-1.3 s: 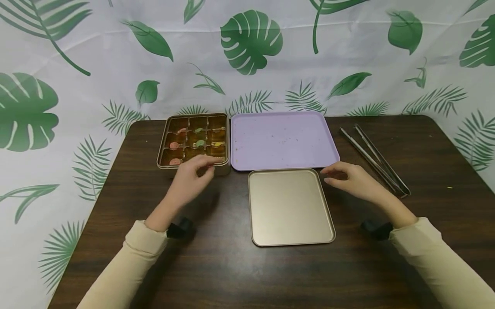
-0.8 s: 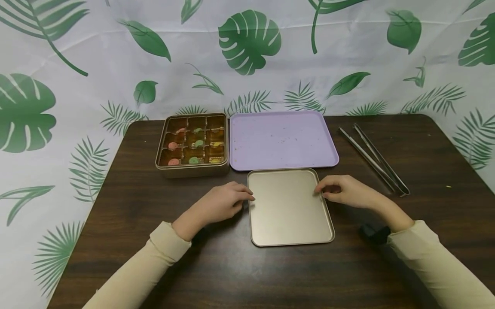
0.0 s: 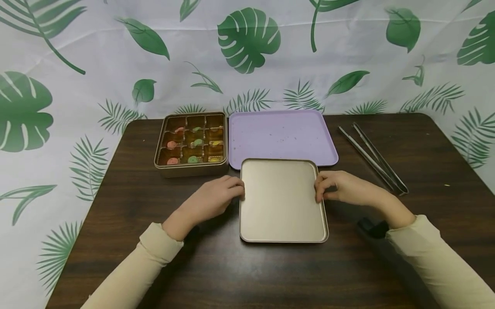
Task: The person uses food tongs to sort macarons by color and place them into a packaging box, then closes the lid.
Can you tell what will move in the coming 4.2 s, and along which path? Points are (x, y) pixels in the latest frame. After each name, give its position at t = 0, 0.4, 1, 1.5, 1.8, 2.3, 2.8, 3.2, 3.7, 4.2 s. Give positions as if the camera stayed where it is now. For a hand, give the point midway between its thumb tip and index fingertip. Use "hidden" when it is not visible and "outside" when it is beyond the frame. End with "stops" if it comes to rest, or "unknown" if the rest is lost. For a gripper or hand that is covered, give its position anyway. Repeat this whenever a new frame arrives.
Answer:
square gold tin lid: (282, 200) (267, 182) (230, 131) (211, 132) (203, 132) (192, 137) stops
left hand: (241, 196) (224, 179) (192, 141) (173, 135) (172, 133) (163, 138) (165, 137) (166, 135) stops
right hand: (321, 201) (311, 181) (282, 131) (246, 135) (229, 145) (213, 148) (213, 148) (217, 141) stops

